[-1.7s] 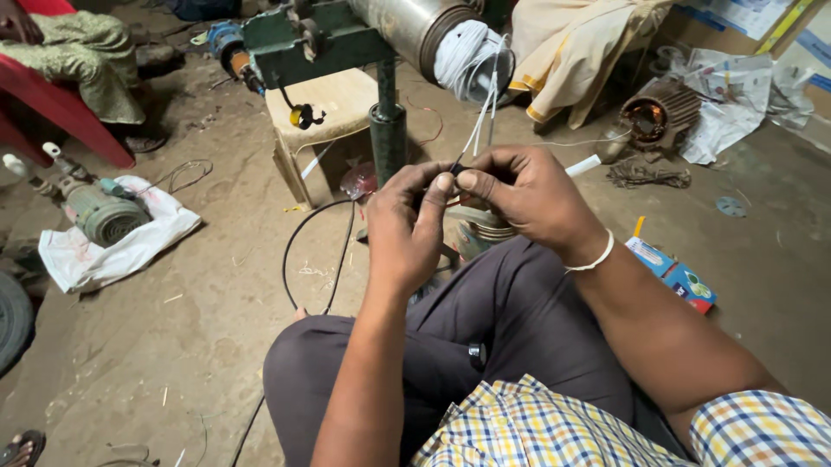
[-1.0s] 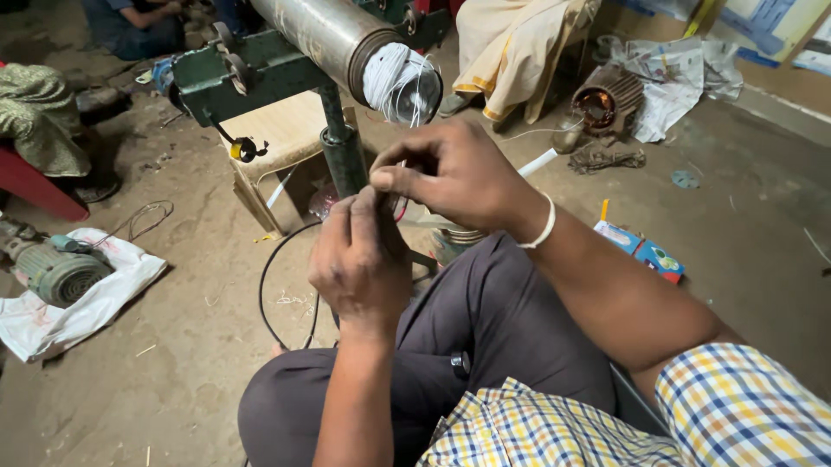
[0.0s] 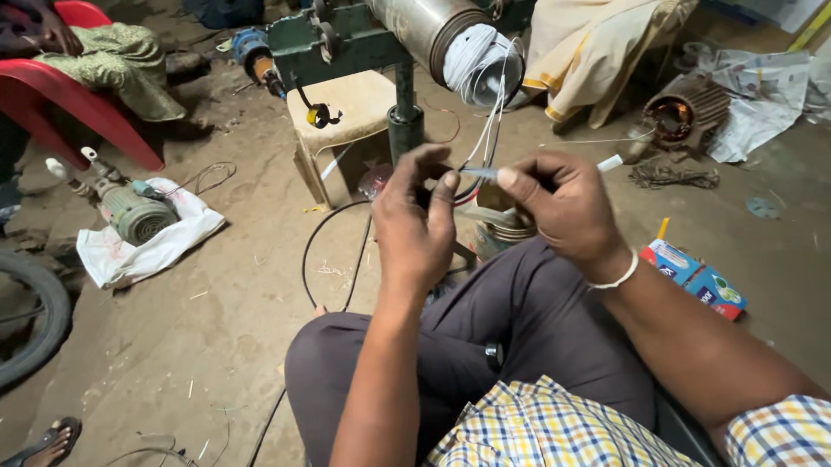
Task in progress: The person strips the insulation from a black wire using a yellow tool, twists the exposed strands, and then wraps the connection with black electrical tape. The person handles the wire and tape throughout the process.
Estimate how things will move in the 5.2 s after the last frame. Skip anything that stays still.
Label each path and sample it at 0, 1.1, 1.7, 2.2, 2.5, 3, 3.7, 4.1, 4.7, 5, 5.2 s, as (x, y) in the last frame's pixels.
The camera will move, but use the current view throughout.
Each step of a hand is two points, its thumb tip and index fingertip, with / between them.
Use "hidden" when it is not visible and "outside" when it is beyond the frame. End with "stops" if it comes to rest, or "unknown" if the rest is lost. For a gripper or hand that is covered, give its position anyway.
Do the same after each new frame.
black cable spliced to white wires: (454, 170) (445, 167) (462, 164) (454, 170) (446, 165) (445, 160) (455, 180) (444, 174) (426, 171) (377, 219) (392, 211)
short strip of black tape: (478, 173) (460, 171) (461, 155) (463, 173) (460, 172) (439, 157) (453, 186) hidden hidden hidden hidden
left hand: (448, 177)/(444, 154) (439, 168)/(440, 159) (452, 179)/(454, 162) (448, 174)/(453, 164) (440, 166)/(442, 161) (437, 170)/(437, 157) (444, 182)/(445, 166) (437, 172)/(440, 172) (421, 180)/(415, 175) (359, 195)/(356, 201) unknown
right hand: (496, 174)/(489, 184) (478, 175)/(481, 185) (469, 150)/(467, 161) (473, 172)/(456, 162) (476, 180)/(482, 186) (447, 144)/(451, 139) (465, 186)/(462, 170) (470, 220)/(471, 210) (638, 203)/(628, 212) (604, 215)/(600, 222) (602, 208)/(599, 205)

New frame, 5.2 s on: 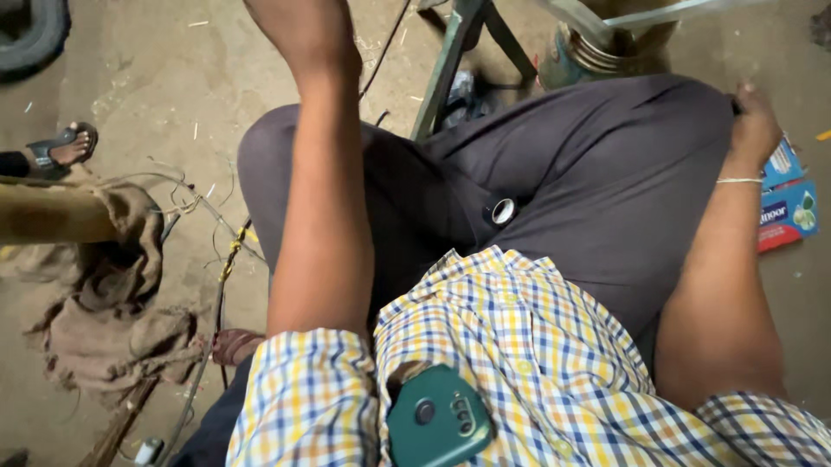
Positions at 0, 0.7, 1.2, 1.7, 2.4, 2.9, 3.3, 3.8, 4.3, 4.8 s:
roll of black electrical tape: (501, 210) (490, 167) (481, 133) (499, 120) (494, 120) (499, 112) (507, 121) (548, 96) (530, 76) outside
right hand: (739, 73)/(736, 68) (568, 71)/(573, 38) (500, 166)/(503, 133) (505, 153)/(515, 128) (502, 142)/(514, 128) (501, 135)/(513, 125) (516, 142)/(522, 120) (541, 150)/(567, 49) (549, 121)/outside outside

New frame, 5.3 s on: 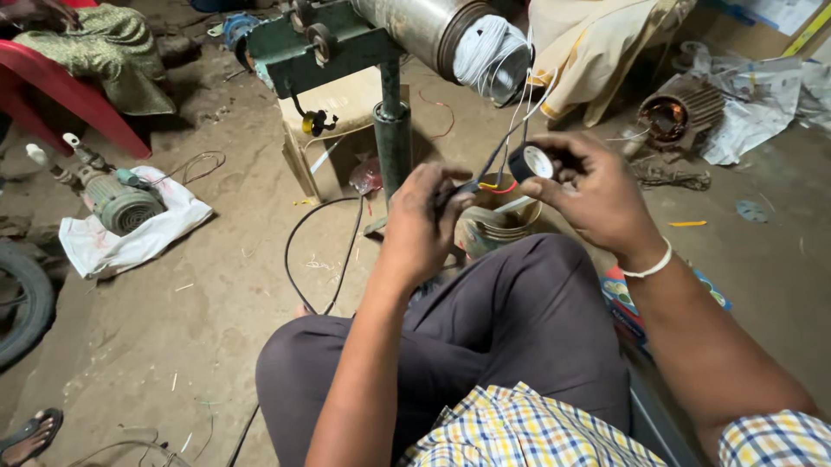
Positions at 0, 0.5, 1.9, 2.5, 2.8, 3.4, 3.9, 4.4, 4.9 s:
roll of black electrical tape: (534, 165) (499, 175) (515, 194) (516, 201) (519, 168) (501, 174) (511, 180) (518, 190) (481, 193)
black cable spliced to white wires: (473, 185) (481, 189) (473, 187) (466, 181) (460, 191) (482, 187) (487, 175) (496, 173) (498, 167)
left hand: (468, 194)/(462, 170) (476, 207)/(466, 158) (481, 202)/(474, 186) (477, 199)/(465, 179) (458, 204)/(448, 159) (472, 202)/(471, 163) (468, 206)/(478, 174) (473, 206)/(488, 181) (479, 199)/(461, 160)
right hand: (529, 183)/(535, 141) (497, 200)/(488, 154) (507, 222)/(503, 171) (510, 228)/(502, 184) (521, 193)/(515, 146) (502, 198)/(480, 153) (510, 206)/(501, 161) (511, 217)/(511, 172) (497, 196)/(483, 170)

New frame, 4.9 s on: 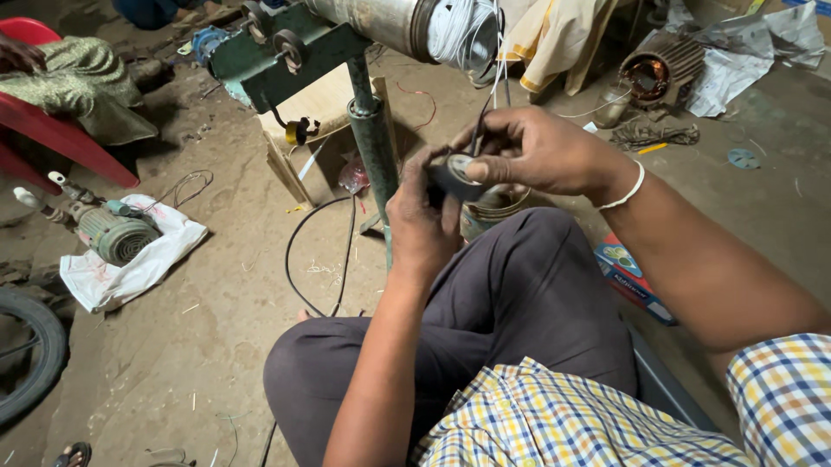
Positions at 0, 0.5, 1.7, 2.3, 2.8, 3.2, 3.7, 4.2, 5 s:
roll of black electrical tape: (460, 175) (433, 146) (435, 162) (469, 149) (449, 172) (458, 136) (442, 177) (469, 153) (470, 174)
black cable spliced to white wires: (473, 147) (453, 158) (472, 137) (458, 155) (448, 137) (455, 173) (456, 145) (447, 155) (448, 156)
left hand: (458, 181)/(434, 143) (435, 165)/(400, 136) (433, 183)/(444, 167) (451, 174)/(450, 166) (436, 184)/(444, 157) (461, 176)/(459, 166) (444, 182)/(443, 155) (443, 169)/(439, 154) (439, 173)/(432, 158)
right hand: (474, 176)/(459, 151) (470, 161)/(446, 136) (458, 181)/(460, 152) (469, 180)/(448, 150) (488, 198)/(460, 139) (445, 165)/(441, 127) (480, 211)/(464, 158) (464, 189)/(451, 146) (466, 199)/(455, 149)

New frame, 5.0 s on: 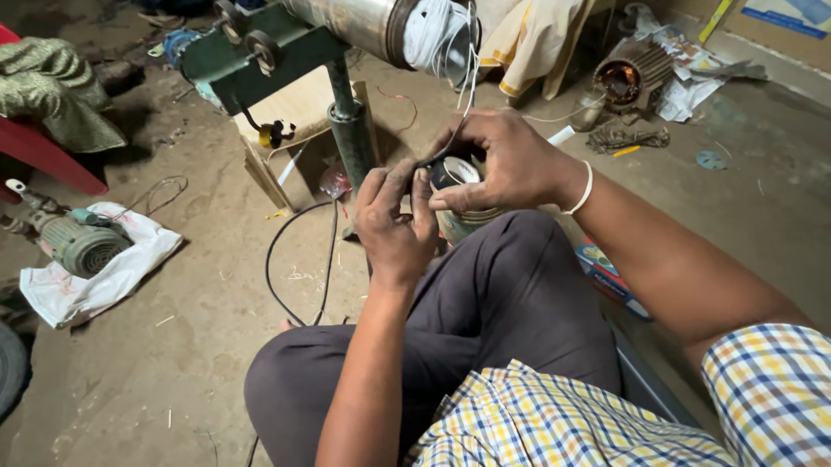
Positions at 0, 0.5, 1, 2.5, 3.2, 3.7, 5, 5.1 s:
roll of black electrical tape: (454, 176) (438, 135) (431, 175) (454, 166) (457, 175) (471, 164) (463, 153) (412, 166)
black cable spliced to white wires: (432, 158) (448, 158) (464, 155) (473, 137) (438, 157) (446, 165) (432, 150) (435, 137)
left hand: (423, 176)/(417, 161) (439, 174)/(437, 170) (436, 198)/(445, 174) (437, 192)/(439, 166) (423, 188)/(430, 163) (431, 180)/(432, 172) (418, 178)/(420, 156) (418, 181)/(424, 154)
right hand: (451, 202)/(440, 151) (435, 171)/(431, 133) (449, 191)/(453, 154) (436, 157)/(448, 115) (470, 194)/(454, 156) (456, 193)/(445, 155) (446, 184)/(434, 141) (442, 189)/(429, 143)

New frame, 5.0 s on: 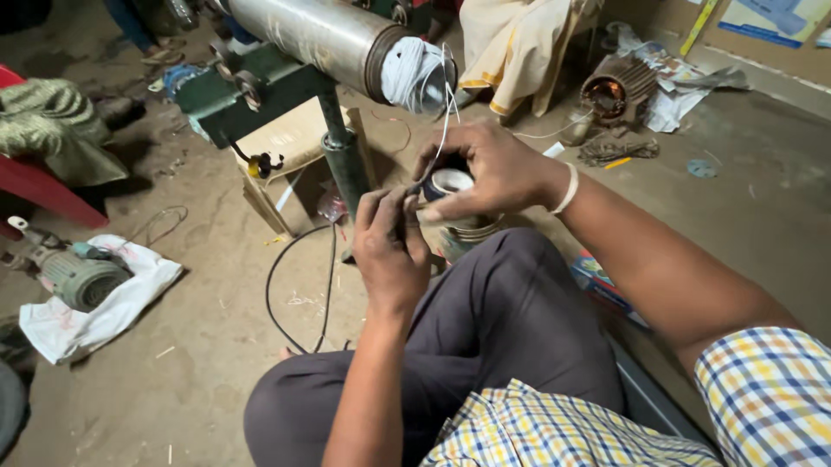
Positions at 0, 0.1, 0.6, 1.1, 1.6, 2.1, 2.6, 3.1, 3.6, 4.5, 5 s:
roll of black electrical tape: (449, 187) (401, 201) (405, 182) (449, 194) (424, 198) (453, 185) (426, 185) (453, 200) (426, 199) (476, 194) (409, 174)
black cable spliced to white wires: (419, 184) (421, 173) (434, 185) (434, 196) (445, 174) (425, 193) (420, 199) (424, 197) (442, 180) (452, 184) (432, 200)
left hand: (407, 211)/(409, 191) (408, 215)/(412, 189) (423, 204)/(424, 190) (431, 204)/(429, 207) (428, 212)/(432, 200) (418, 207)/(418, 203) (416, 212)/(413, 204) (421, 215)/(416, 208) (420, 217)/(418, 198) (439, 200)/(436, 198) (421, 218)/(421, 213)
right hand: (434, 217)/(420, 176) (431, 222)/(416, 179) (476, 108)/(442, 128) (446, 214)/(429, 190) (449, 214)/(438, 177) (452, 215)/(436, 181) (418, 204)/(405, 163) (451, 226)/(428, 188) (449, 217)/(435, 171) (467, 225)/(440, 178) (419, 194)/(432, 170)

